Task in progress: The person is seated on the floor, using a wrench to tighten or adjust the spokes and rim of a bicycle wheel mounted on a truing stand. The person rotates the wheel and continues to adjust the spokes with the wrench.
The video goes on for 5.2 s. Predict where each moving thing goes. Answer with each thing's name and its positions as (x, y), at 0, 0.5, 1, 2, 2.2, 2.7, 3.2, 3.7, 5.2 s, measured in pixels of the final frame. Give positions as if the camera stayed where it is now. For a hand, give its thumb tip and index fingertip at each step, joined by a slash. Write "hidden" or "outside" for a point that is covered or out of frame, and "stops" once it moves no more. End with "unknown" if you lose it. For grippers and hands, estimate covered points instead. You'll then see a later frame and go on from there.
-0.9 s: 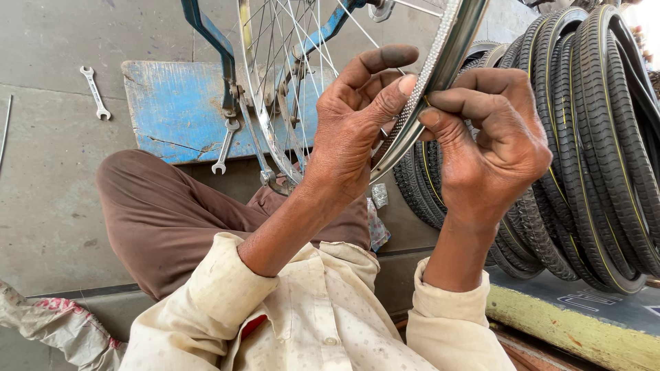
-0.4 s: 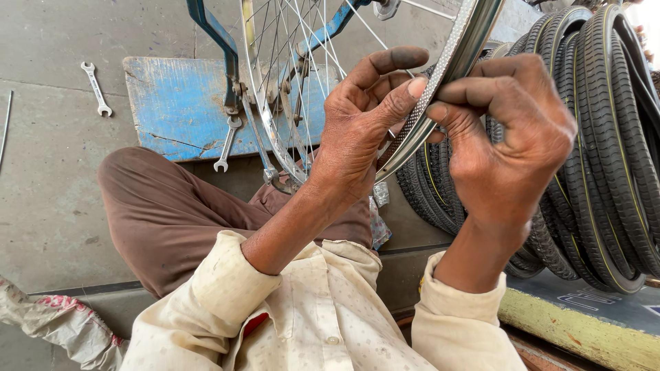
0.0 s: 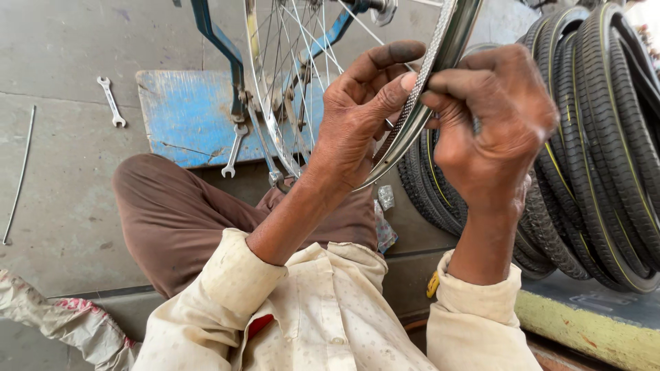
spoked bicycle wheel with chrome rim: (359, 60) (358, 55) (362, 55) (362, 50) (363, 48) (365, 49) (364, 55) (358, 61) (365, 27)
left hand: (411, 83)/(416, 50) (403, 79)/(411, 47) (406, 81)/(423, 63) (409, 80)/(427, 78) (403, 88)/(416, 73) (407, 81)/(421, 84) (401, 87)/(415, 97) (384, 92)/(396, 93) (350, 86)/(360, 64)
right hand: (431, 82)/(439, 88) (425, 96)/(440, 92) (420, 94)/(441, 88) (415, 101)/(435, 93) (418, 101)/(433, 93) (417, 104)/(434, 96) (415, 111)/(424, 105) (399, 118)/(411, 108) (389, 108)/(393, 93)

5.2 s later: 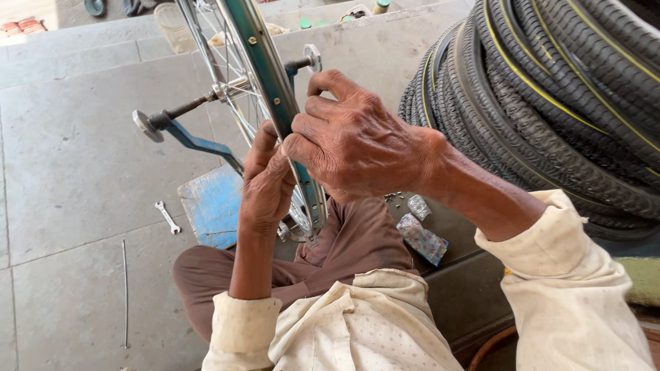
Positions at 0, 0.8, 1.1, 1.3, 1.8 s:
spoked bicycle wheel with chrome rim: (263, 103) (262, 111) (258, 117) (258, 117) (265, 120)
left hand: (283, 146)/(289, 124) (291, 137)/(304, 116) (285, 133)/(306, 113) (281, 135)/(306, 113) (285, 131)/(315, 114)
right hand: (307, 154)/(300, 143) (308, 153)/(310, 145) (310, 145)/(311, 132) (345, 116)/(347, 102) (336, 298)/(325, 298)

